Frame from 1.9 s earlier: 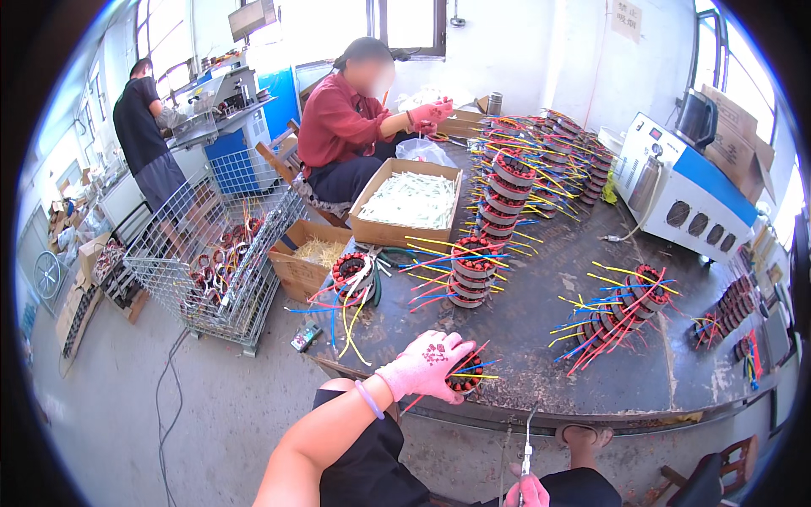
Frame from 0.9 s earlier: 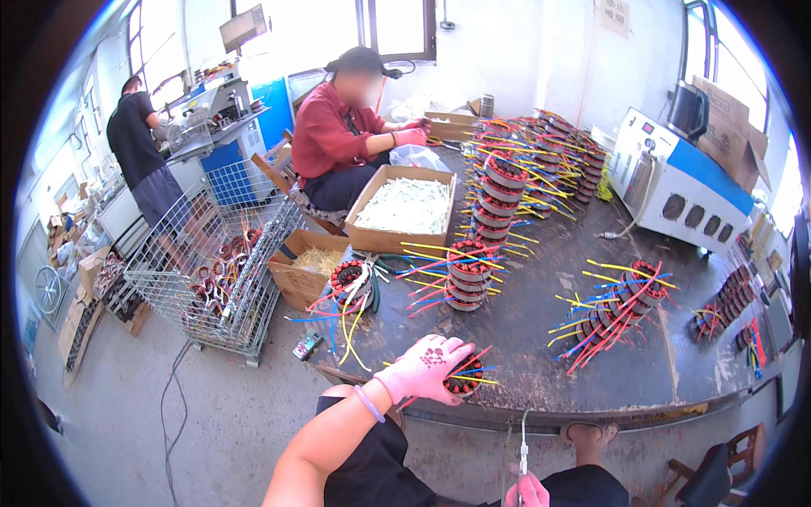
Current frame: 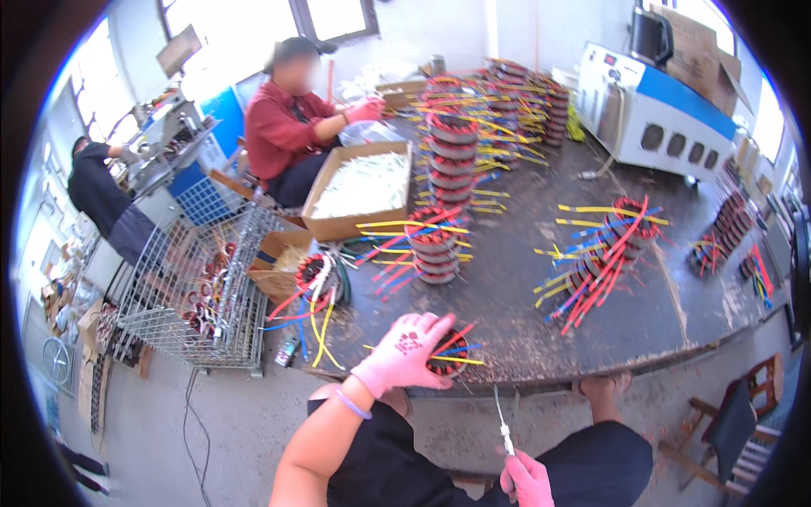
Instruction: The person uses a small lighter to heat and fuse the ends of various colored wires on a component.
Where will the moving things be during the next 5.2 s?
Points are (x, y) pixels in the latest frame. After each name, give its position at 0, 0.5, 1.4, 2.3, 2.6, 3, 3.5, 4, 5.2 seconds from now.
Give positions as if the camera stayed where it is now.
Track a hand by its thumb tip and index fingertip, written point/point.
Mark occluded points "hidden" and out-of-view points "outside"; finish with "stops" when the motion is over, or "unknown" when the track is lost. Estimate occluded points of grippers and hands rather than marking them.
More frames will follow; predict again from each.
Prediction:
right hand: (508, 457)/(501, 466) (507, 460)/(500, 476) (494, 463)/(481, 455) (496, 462)/(482, 454) (496, 461)/(483, 452) (496, 461)/(483, 451) (494, 461)/(481, 451) (497, 456)/(482, 451) (505, 459)/(489, 450)

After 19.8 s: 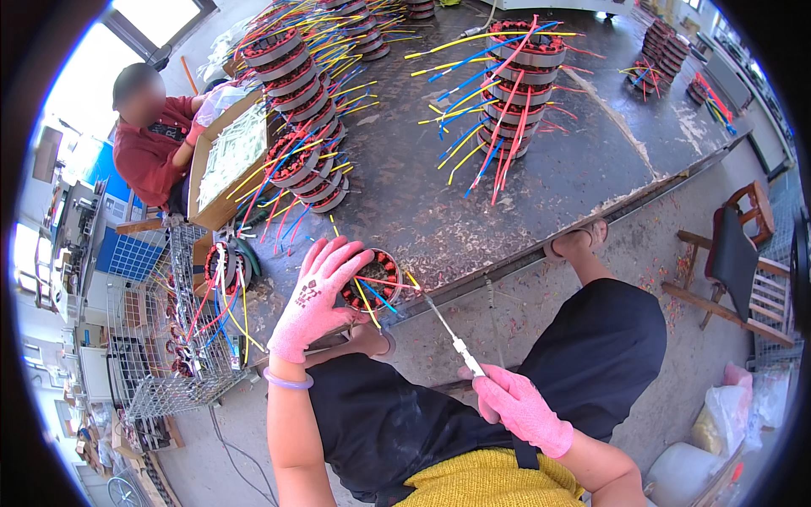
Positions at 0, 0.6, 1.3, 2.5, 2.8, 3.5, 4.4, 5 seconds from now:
ring-shaped motor stator with colored wires: (370, 280) (371, 280) (372, 279) (377, 279) (377, 279) (377, 280) (407, 294) (413, 302)
slim white-handled gas torch: (468, 355) (468, 355) (468, 355) (489, 350) (491, 349) (491, 348) (569, 328) (573, 328)
right hand: (478, 380)/(460, 376) (479, 381)/(460, 375) (479, 380)/(461, 375) (498, 371)/(482, 366) (500, 371)/(484, 366) (504, 367)/(503, 390) (578, 354)/(551, 345) (581, 352)/(555, 345)

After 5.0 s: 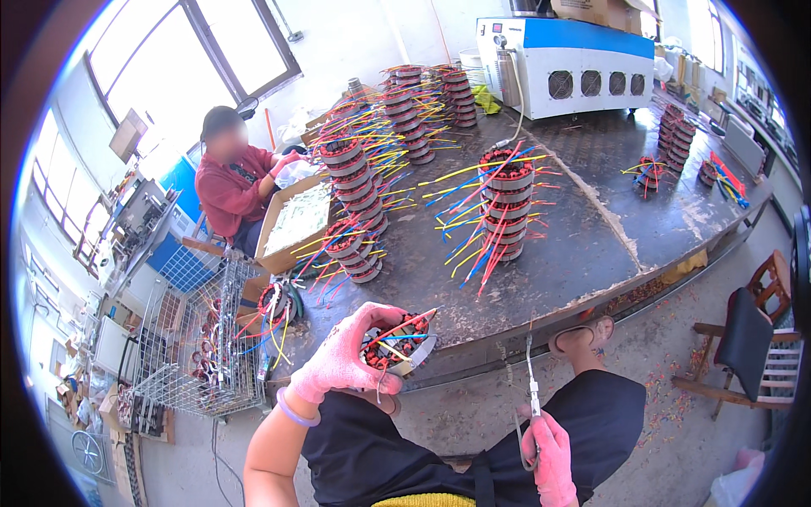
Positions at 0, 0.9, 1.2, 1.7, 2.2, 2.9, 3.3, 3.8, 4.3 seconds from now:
slim white-handled gas torch: (535, 398) (470, 408) (457, 406) (452, 401) stops
left hand: (401, 391)/(399, 315) (383, 372)/(388, 326) stops
right hand: (538, 417)/(520, 412) (473, 429)/(461, 422) (459, 426)/(450, 419) (455, 421)/(444, 415) stops

